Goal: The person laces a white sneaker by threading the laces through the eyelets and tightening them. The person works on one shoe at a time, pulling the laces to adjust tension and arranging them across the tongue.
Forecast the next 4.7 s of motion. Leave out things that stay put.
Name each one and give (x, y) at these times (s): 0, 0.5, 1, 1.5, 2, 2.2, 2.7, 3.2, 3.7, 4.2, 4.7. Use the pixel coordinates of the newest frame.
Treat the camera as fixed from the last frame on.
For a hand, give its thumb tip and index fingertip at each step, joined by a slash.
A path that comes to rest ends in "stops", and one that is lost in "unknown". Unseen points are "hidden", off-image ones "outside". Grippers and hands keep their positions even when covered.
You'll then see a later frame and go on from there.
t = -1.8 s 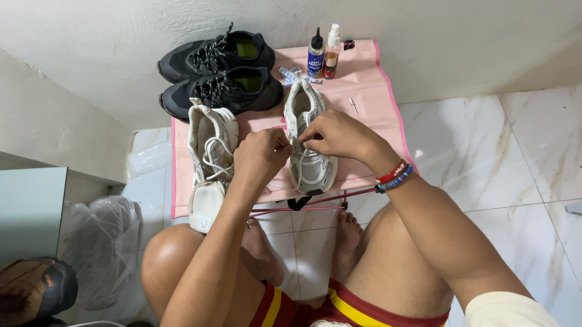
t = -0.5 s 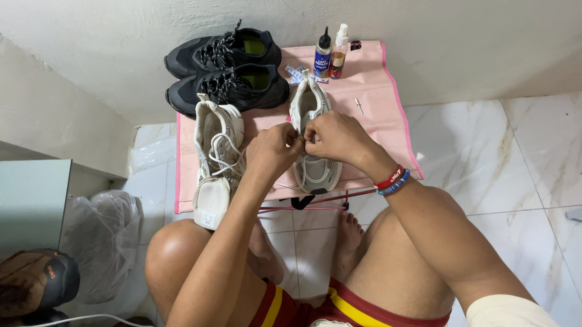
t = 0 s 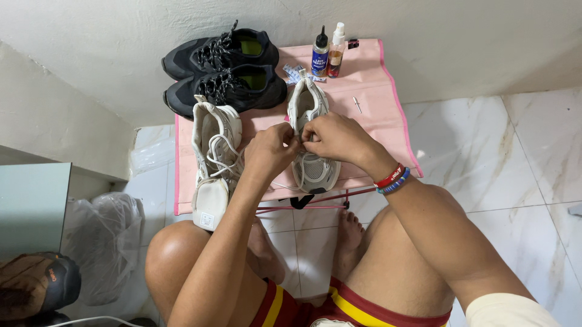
white shoelace: (307, 153) (313, 150) (317, 143) (315, 148) (309, 150) (310, 151) (316, 154) (323, 146) (321, 144) (316, 146) (318, 141)
left hand: (298, 143)/(292, 144) (296, 143)/(293, 141) (296, 142)/(293, 139) (298, 142)/(294, 139) (300, 140)/(297, 137) (299, 140)/(296, 136) (299, 139)/(297, 136) (301, 139)/(297, 137) (303, 141)/(296, 137) (298, 155)/(295, 136) (298, 152)/(295, 152)
right hand: (307, 146)/(309, 148) (313, 142)/(315, 145) (364, 127)/(358, 135) (327, 146)/(334, 149) (313, 159)/(325, 161) (326, 166)/(331, 171) (339, 192)/(347, 192) (340, 128)/(352, 132) (347, 149)/(333, 118) (330, 153)/(331, 149) (331, 128)/(336, 120)

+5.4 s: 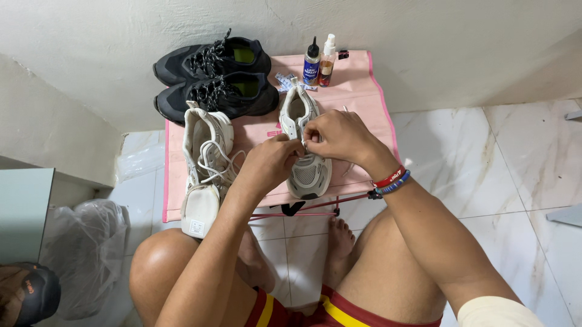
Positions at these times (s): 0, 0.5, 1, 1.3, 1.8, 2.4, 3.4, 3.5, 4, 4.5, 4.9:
white shoelace: (306, 153) (305, 157) (306, 154) (306, 149) (304, 153) (305, 152) (307, 148) (308, 148) (306, 151) (309, 143) (306, 137)
left hand: (294, 159)/(298, 155) (293, 154)/(300, 149) (294, 156)/(300, 153) (291, 154)/(292, 155) (291, 152)/(298, 146) (290, 152)/(290, 148) (291, 145)/(296, 139) (292, 145)/(297, 136) (292, 142)/(301, 140) (307, 138)/(310, 131) (303, 132)/(304, 128)
right hand: (307, 145)/(310, 145) (312, 157)/(308, 157) (313, 158)/(317, 157) (314, 154)/(321, 155) (314, 151)/(311, 150) (316, 151)/(318, 148) (319, 142)/(317, 141) (319, 142)/(320, 135) (315, 151)/(320, 148) (309, 116)/(306, 107) (312, 116)/(312, 111)

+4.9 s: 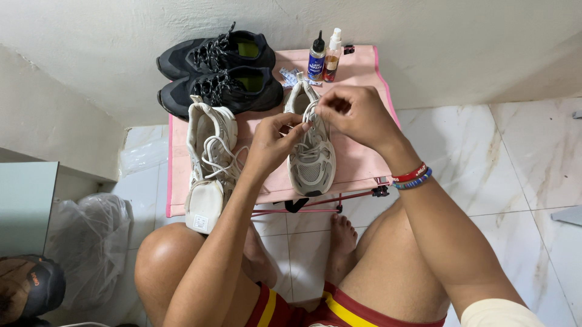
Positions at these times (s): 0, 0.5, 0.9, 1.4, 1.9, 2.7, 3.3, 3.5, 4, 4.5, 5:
white shoelace: (311, 133) (311, 142) (312, 143) (311, 145) (310, 146) (315, 141) (309, 148) stops
left hand: (308, 128)/(309, 123) (310, 129)/(309, 114) (294, 135)/(308, 125) (299, 139)/(305, 140) (300, 140)/(308, 136) (292, 154)/(296, 153) (299, 157)/(298, 158) (298, 155)/(297, 158) (300, 153)/(296, 153) (297, 150)/(292, 149) (298, 154)/(301, 148)
right hand: (317, 111)/(318, 107) (311, 138)/(310, 137) (311, 138)/(311, 135) (308, 142)/(312, 144) (302, 142)/(313, 147) (335, 130)/(344, 134) (320, 156)/(318, 157) (318, 160)/(316, 158) (318, 161)/(317, 158) (318, 154)/(316, 153) (319, 154)/(318, 154)

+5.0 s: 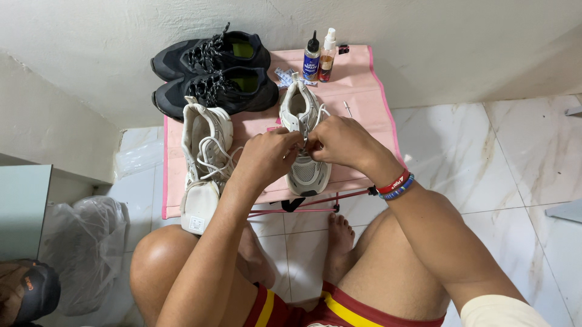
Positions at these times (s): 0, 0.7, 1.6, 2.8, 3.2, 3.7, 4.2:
left hand: (294, 153)/(297, 148) (295, 149)/(299, 147) (297, 155)/(297, 155) (295, 149)/(294, 149) (293, 147)/(293, 143) (290, 141)/(290, 139) (300, 141)/(305, 140)
right hand: (315, 153)/(314, 153) (316, 146)/(310, 146) (315, 146)/(315, 144) (318, 145)/(315, 143) (317, 137)/(313, 129) (314, 143)/(314, 139) (314, 138)/(317, 136)

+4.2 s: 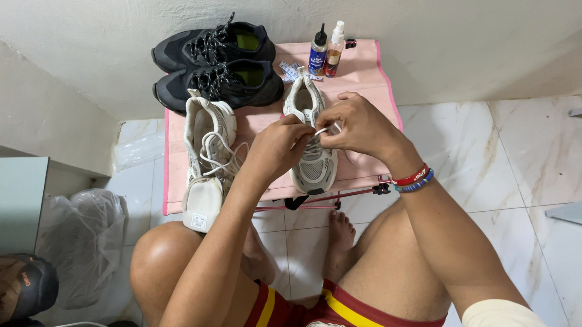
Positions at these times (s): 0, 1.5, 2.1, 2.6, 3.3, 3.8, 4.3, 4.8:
left hand: (307, 139)/(312, 137) (250, 93)/(248, 111) (276, 131)/(260, 117) (300, 128)/(288, 116) (292, 133)/(287, 117) (298, 139)/(284, 126) (292, 142)/(281, 131) (304, 147)/(292, 138)
right hand: (321, 136)/(324, 134) (383, 81)/(381, 87) (341, 127)/(336, 121) (316, 125)/(319, 117) (328, 127)/(330, 121) (321, 127)/(319, 128) (329, 129)/(324, 130) (321, 129)/(320, 111)

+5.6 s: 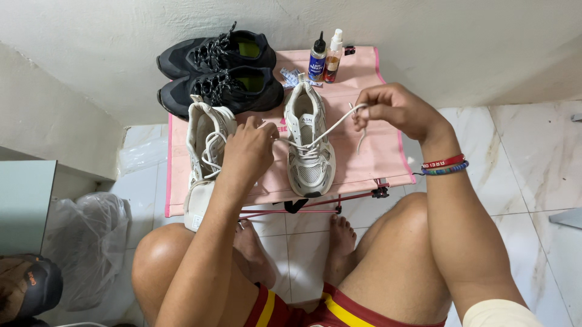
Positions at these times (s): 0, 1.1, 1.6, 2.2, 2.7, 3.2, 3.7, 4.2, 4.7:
white shoelace: (310, 146) (313, 137) (322, 154) (321, 152) (320, 150) (319, 151) (319, 150) (319, 154) (312, 151)
left hand: (268, 142)/(273, 141) (301, 142)/(308, 132) (310, 147)/(305, 149) (306, 144)/(305, 143) (308, 146)/(309, 140) (309, 143)/(313, 139) (310, 143)/(314, 137) (308, 141)/(309, 141) (290, 132)/(291, 131)
right hand: (359, 114)/(355, 120) (375, 88)/(357, 76) (347, 127)/(333, 119) (335, 138)/(328, 136) (326, 137)/(330, 135) (325, 140)/(332, 140) (324, 138)/(326, 138) (313, 129)/(323, 131) (317, 131)/(325, 132)

